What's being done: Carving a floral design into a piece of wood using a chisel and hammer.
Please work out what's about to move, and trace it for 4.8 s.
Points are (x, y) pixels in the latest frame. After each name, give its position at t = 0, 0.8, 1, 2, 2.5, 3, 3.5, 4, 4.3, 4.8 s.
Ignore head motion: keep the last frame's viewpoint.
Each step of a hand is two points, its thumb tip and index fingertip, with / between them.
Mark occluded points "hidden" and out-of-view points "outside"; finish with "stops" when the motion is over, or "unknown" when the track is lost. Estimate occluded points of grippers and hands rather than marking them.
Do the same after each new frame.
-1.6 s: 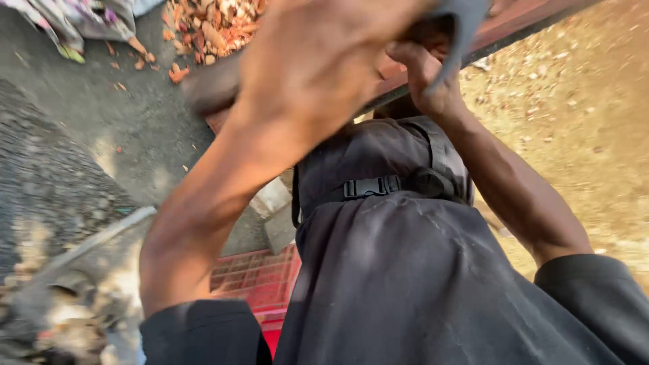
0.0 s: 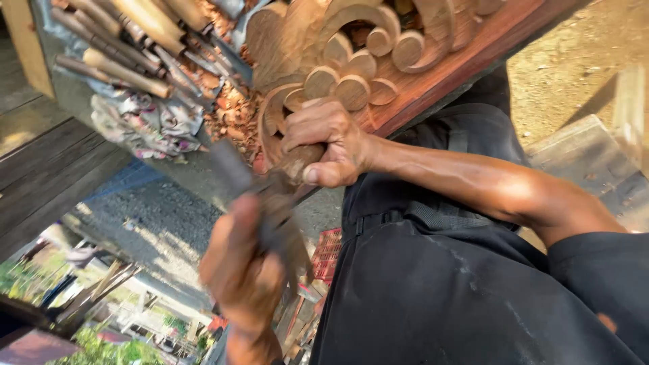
claw hammer: (259, 208) (234, 215) (235, 215) (217, 213) (217, 213) (217, 213) hidden hidden hidden hidden
narrow chisel with thick dark handle: (299, 160) outside outside outside outside hidden hidden hidden hidden hidden
pointed chisel with long brown handle: hidden hidden hidden hidden outside (326, 176) (402, 180) (405, 165) (408, 159) (403, 163)
left hand: (260, 242)/(262, 206) (244, 211)/(216, 207) (242, 210)/(214, 205) (230, 204)/(217, 202) (230, 214)/(210, 214) (335, 214)/(322, 177) (438, 219)/(415, 198) (443, 201)/(420, 178) (442, 191)/(419, 176) (432, 198)/(408, 182)

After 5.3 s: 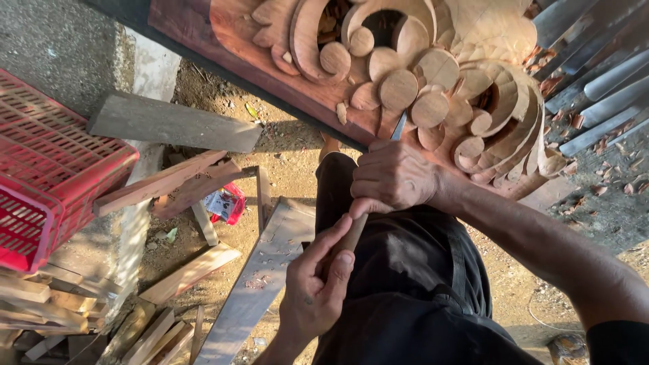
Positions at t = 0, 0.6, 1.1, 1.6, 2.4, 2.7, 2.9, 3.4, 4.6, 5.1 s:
pointed chisel with long brown handle: (365, 203) (349, 186) (359, 193) (363, 201) (361, 205) (369, 205) (362, 208) (355, 211) (535, 239) outside
left hand: (347, 256)/(348, 223) (329, 228)/(333, 201) (334, 239)/(337, 209) (337, 253)/(338, 226) (343, 252)/(344, 220) (345, 260)/(347, 231) (341, 260)/(341, 232) (338, 266)/(337, 237) (413, 212)/(414, 173) (427, 206)/(408, 160)
right hand: (351, 219)/(367, 194) (345, 209)/(352, 186) (347, 205)/(362, 182) (349, 223)/(362, 196) (343, 215)/(364, 195) (351, 226)/(365, 200) (345, 224)/(366, 200) (335, 221)/(360, 201) (585, 226)/(570, 247) outside

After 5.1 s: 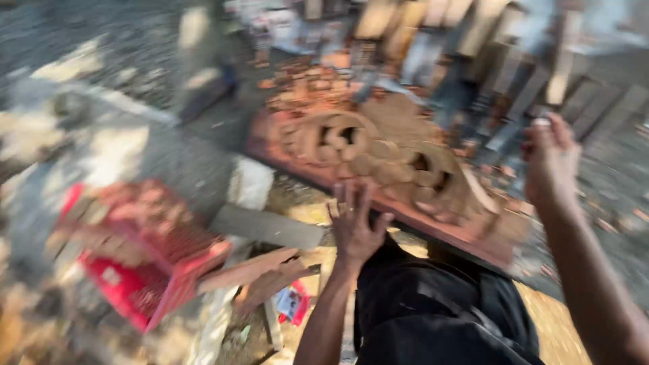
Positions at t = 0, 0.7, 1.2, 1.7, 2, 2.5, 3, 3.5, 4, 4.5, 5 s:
flat chisel with dark wrapped handle: hidden hidden (511, 98) (511, 98) (511, 98) (512, 124) (514, 149) (360, 238) (361, 238) (361, 233) (361, 230)
left hand: (389, 216)/(367, 185) (378, 223)/(366, 201) (370, 214)/(373, 179) (384, 219)/(386, 186) (381, 217)/(380, 186) (381, 220)/(386, 191) (310, 222)/(313, 195) (362, 258)/(357, 243) (362, 255)/(361, 250) (362, 253)/(363, 254) (359, 252)/(355, 257)

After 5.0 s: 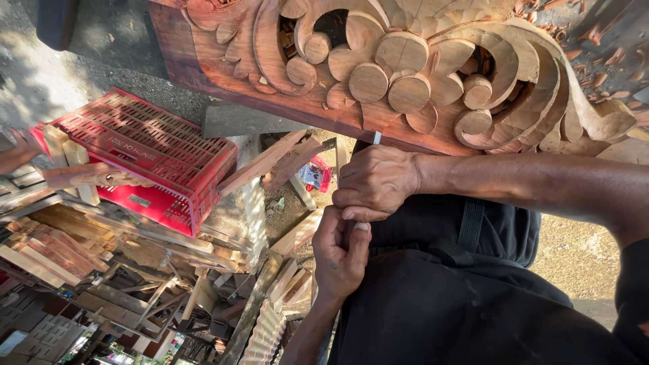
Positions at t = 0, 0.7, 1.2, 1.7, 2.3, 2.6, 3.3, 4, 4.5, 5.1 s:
flat chisel with dark wrapped handle: (357, 205) (359, 193) (361, 192) (363, 185) (358, 180) (365, 185) (340, 206) (326, 199) (324, 199) (336, 191)
left hand: (363, 222)/(359, 225) (357, 211)/(351, 213) (364, 216)/(359, 215) (363, 210)/(360, 202) (358, 202)/(350, 201) (362, 203)/(362, 189) (339, 223)/(349, 209) (327, 211)/(336, 212) (327, 208)/(335, 210) (335, 203)/(346, 199)
right hand: (345, 219)/(354, 201) (341, 205)/(349, 190) (345, 206)/(352, 191) (345, 203)/(352, 190) (341, 184)/(348, 175) (345, 211)/(351, 184) (349, 234)/(327, 198) (349, 234)/(317, 184) (345, 234)/(315, 182) (338, 230)/(331, 179)

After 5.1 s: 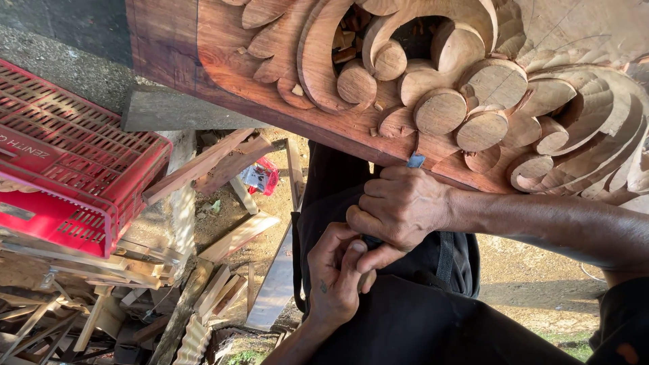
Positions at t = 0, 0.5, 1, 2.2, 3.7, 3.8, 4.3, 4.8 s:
flat chisel with dark wrapped handle: (373, 235) (378, 231) (376, 224) (375, 225) outside outside outside outside
left hand: (359, 244)/(367, 238) (362, 242)/(373, 234) (360, 237)/(368, 230) (359, 234)/(367, 234) (453, 284)/(456, 253) (475, 292)/(477, 264) (554, 300)/(563, 264) (560, 287)/(588, 251)
right hand: (361, 276)/(358, 215) (357, 253)/(373, 215) (358, 242)/(378, 214) (357, 246)/(360, 212) outside outside outside outside

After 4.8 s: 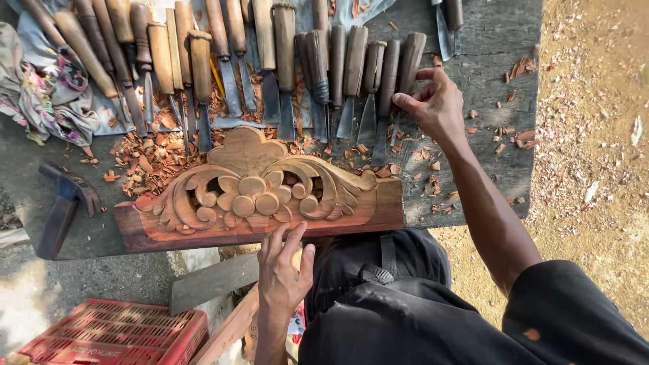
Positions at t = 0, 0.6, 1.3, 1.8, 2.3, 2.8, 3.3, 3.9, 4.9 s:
narrow chisel with thick dark handle: (407, 76) (330, 213) (254, 269) (255, 258) (254, 253) (256, 256) (254, 254) (257, 249) (242, 255)
left hand: (310, 247)/(303, 223) (264, 302)/(274, 263) (266, 281)/(260, 266) (267, 271)/(262, 260) (267, 268)/(263, 258) (269, 270)/(264, 260) (265, 270)/(260, 259) (269, 266)/(265, 257) (246, 270)/(245, 261)
right hand: (395, 98)/(418, 78) (350, 221)/(342, 195) (275, 294)/(236, 280) (276, 281)/(259, 264) (273, 279)/(260, 260) (280, 283)/(266, 262) (278, 279)/(264, 262) (273, 276)/(259, 257) (257, 286)/(241, 259)

